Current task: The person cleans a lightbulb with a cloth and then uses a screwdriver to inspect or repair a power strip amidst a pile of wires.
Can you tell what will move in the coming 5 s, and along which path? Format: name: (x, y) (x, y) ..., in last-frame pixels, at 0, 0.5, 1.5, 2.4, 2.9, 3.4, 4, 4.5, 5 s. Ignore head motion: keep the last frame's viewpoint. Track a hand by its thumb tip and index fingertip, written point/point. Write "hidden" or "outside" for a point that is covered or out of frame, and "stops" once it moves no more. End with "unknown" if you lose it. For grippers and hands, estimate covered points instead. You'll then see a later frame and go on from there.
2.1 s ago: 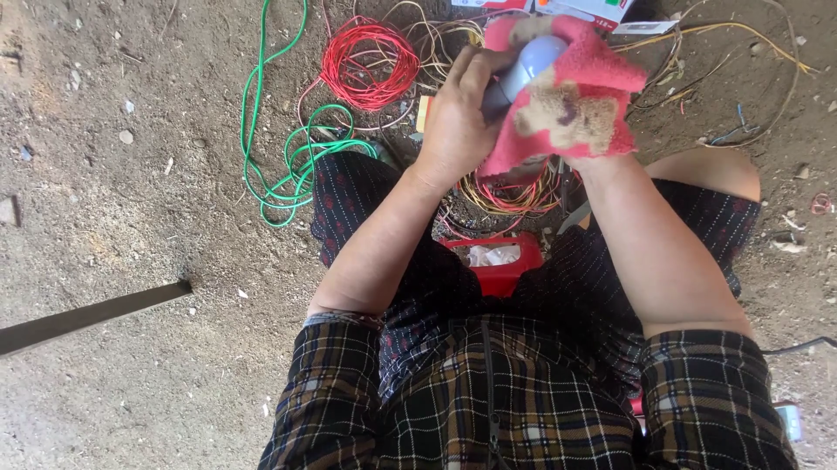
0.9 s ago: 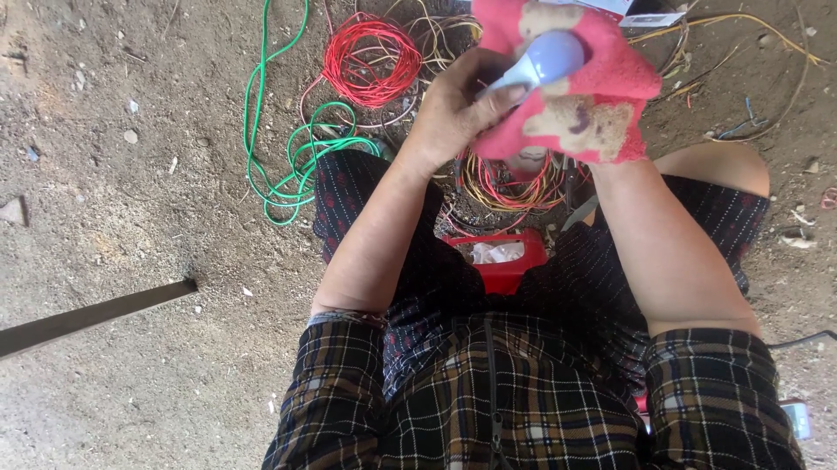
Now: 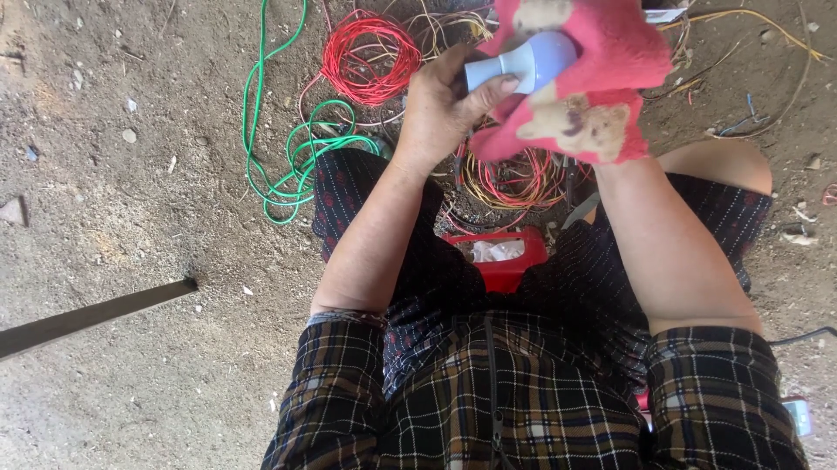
white light bulb with socket: (526, 65) (525, 75) (518, 92) (522, 73) (517, 72) (513, 67) (485, 56) (510, 94) (450, 38)
pink cloth with bear pattern: (586, 86) (579, 101) (567, 118) (581, 94) (573, 93) (575, 91) (582, 112) (544, 149) (540, 121)
left hand: (510, 89)/(495, 74) (499, 69)/(493, 62) (534, 117)/(503, 78) (506, 77)/(501, 51) (514, 92)/(510, 52) (482, 59)/(494, 49) (450, 43)/(475, 37) (504, 72)/(498, 59) (424, 27)/(419, 10)
right hand: (572, 154)/(575, 132) (571, 156)/(574, 134) (580, 161)/(584, 135) (586, 157)/(592, 128) (596, 155)/(603, 124) (560, 96)/(570, 42) (559, 87)/(594, 69) (525, 132)/(513, 83) (549, 113)/(557, 118)

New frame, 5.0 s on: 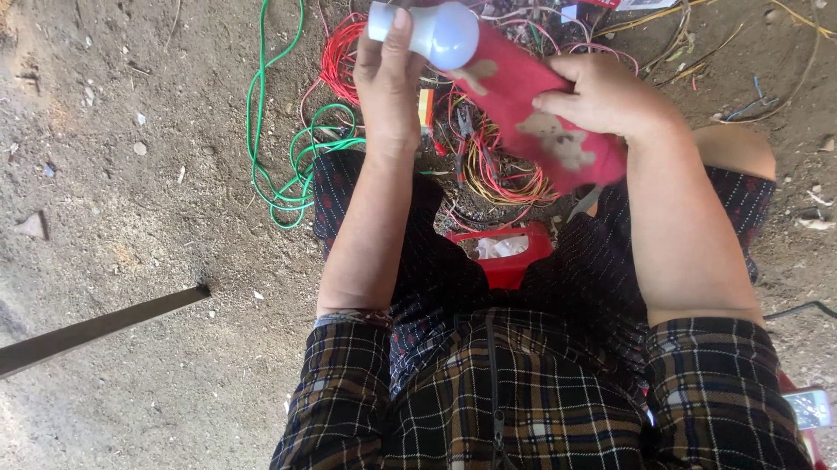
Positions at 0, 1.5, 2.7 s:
white light bulb with socket: (430, 31) (502, 68) (561, 101)
pink cloth with bear pattern: (530, 111) (534, 93) (584, 83)
left hand: (402, 22)/(398, 5) (516, 79)/(517, 54) (559, 135)/(556, 112)
right hand: (539, 102)/(547, 106) (557, 28)/(545, 43) (615, 17)/(602, 55)

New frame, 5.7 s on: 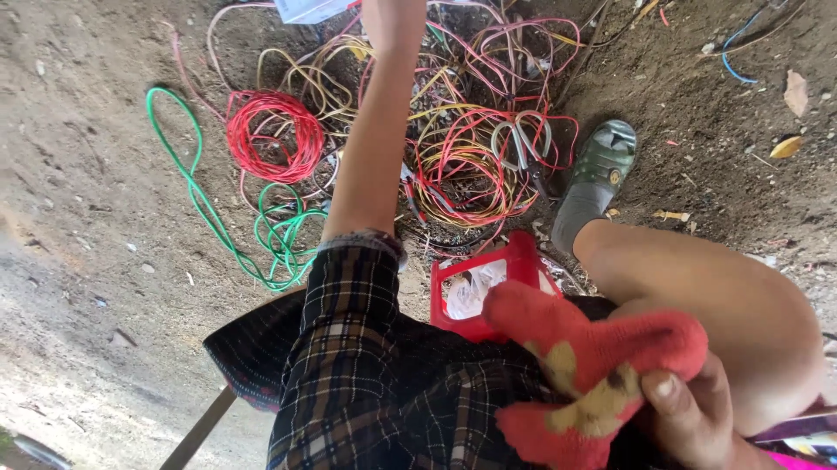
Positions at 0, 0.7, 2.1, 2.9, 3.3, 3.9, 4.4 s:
pink cloth with bear pattern: (595, 372) (423, 365) (391, 383) (385, 401) (396, 397) (388, 411) (385, 406)
black and orange screwdriver: hidden (415, 315) (336, 414) (325, 412) (292, 450) (286, 438) (270, 464)
right hand: (660, 377)/(623, 345) (439, 391)/(433, 341) (363, 380)/(402, 359) (364, 394)/(400, 390) (382, 405)/(383, 364) (380, 396)/(389, 401) (375, 395)/(377, 393)

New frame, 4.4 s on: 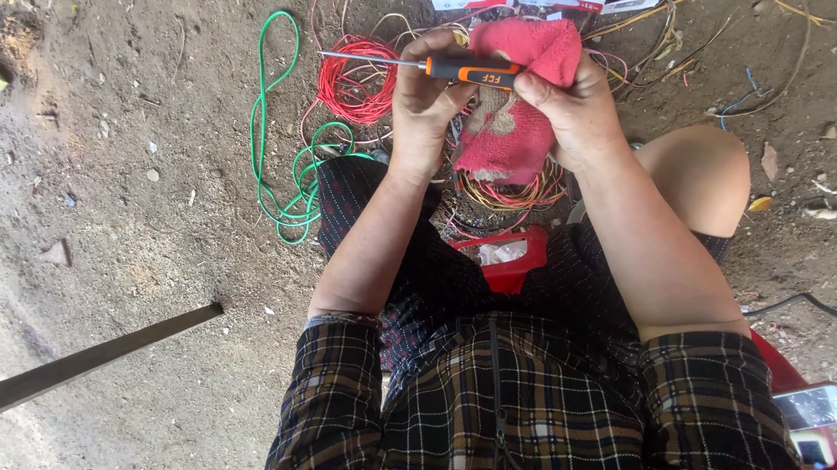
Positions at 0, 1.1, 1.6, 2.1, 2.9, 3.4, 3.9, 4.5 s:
pink cloth with bear pattern: (517, 107) (510, 109) (511, 103) (513, 108) (510, 96) (507, 99) (506, 96) (509, 85)
black and orange screwdriver: (435, 67) (432, 62) (433, 60) (435, 55) (429, 61) (426, 61) (424, 59) (416, 60)
left hand: (474, 86)/(449, 43) (460, 79)/(448, 49) (452, 77)/(445, 33) (462, 79)/(449, 44) (452, 81)/(450, 46) (450, 75)/(446, 52) (471, 84)/(438, 37) (477, 90)/(422, 28)
right hand: (520, 80)/(530, 66) (507, 92)/(526, 90) (505, 98)/(516, 82) (514, 90)/(524, 73) (496, 102)/(508, 78) (505, 100)/(510, 70) (493, 104)/(521, 31) (508, 94)/(522, 54)

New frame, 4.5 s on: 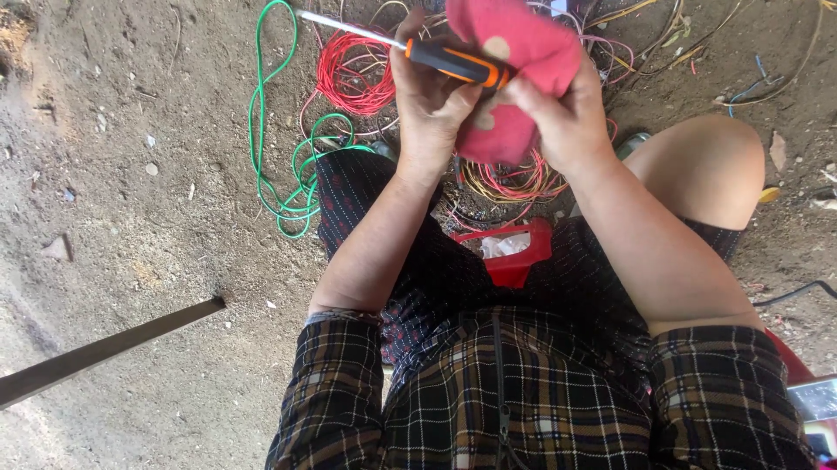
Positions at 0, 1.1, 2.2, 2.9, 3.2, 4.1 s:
pink cloth with bear pattern: (513, 76) (513, 90) (512, 86) (503, 109) (507, 104) (511, 93)
left hand: (479, 81)/(421, 17) (493, 89)/(427, 13) (442, 64)/(440, 20) (445, 65)/(438, 12) (445, 70)/(444, 16) (462, 79)/(447, 20)
right hand: (512, 85)/(527, 43) (499, 93)/(514, 70) (495, 98)/(509, 78) (508, 85)/(531, 101) (496, 93)/(496, 54) (494, 97)/(515, 74)

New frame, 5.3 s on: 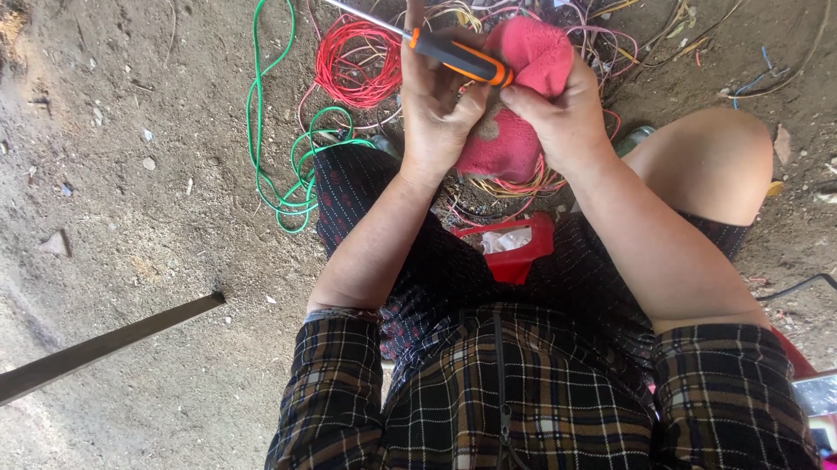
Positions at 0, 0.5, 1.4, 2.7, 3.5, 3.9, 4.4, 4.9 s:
pink cloth with bear pattern: (517, 98) (520, 87) (513, 76) (505, 107) (512, 85) (519, 88) (506, 113) (525, 89)
black and orange screwdriver: (422, 40) (421, 45) (417, 43) (421, 43) (418, 45) (430, 37) (479, 40) hidden
left hand: (487, 82)/(414, 0) (492, 87)/(426, 3) (481, 84)/(432, 10) (444, 61)/(438, 27) (449, 63)/(434, 21) (477, 68)/(440, 14) (485, 76)/(483, 34) (505, 83)/(516, 78)
right hand: (504, 93)/(524, 88) (499, 95)/(517, 67) (492, 87)/(509, 82) (494, 87)/(504, 84) (492, 98)/(508, 77) (512, 72)/(523, 81) (492, 89)/(504, 43) (552, 55)/(527, 41)

